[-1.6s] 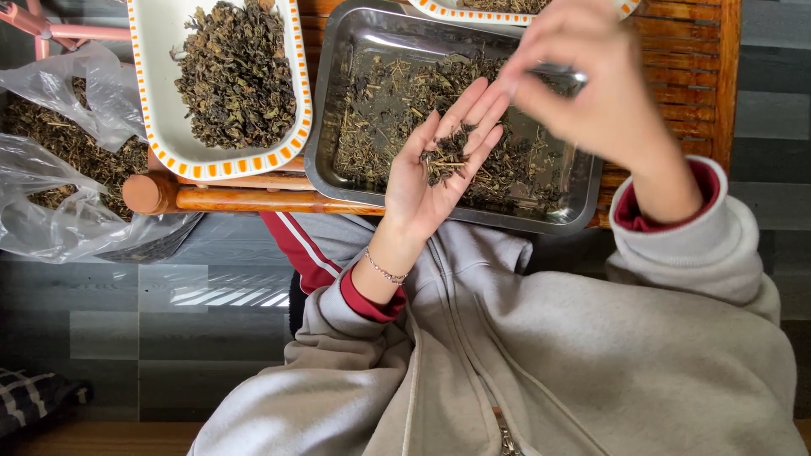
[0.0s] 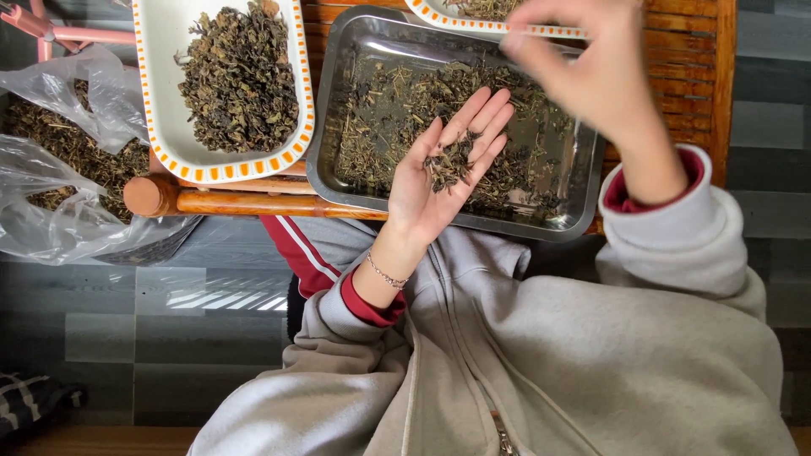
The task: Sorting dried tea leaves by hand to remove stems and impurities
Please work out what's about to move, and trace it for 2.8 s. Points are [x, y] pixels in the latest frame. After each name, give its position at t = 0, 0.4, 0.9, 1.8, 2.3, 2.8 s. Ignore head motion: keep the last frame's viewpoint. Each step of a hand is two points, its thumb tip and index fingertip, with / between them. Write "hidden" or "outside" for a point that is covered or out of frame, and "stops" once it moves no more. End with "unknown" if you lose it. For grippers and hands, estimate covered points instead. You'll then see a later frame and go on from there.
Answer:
small handful of dried tea leaves: [450, 161] [438, 171] [450, 171] [462, 168] [467, 170] [471, 170]
left hand: [442, 117]/[487, 92] [441, 123]/[463, 121] [446, 128]/[468, 113] [467, 123]/[496, 113] [477, 131]/[502, 123] [480, 128]/[503, 124]
right hand: [487, 55]/[486, 66] [437, 169]/[442, 169] [445, 141]/[453, 137] [481, 99]/[484, 97] [484, 118]/[494, 117] [491, 120]/[507, 122]

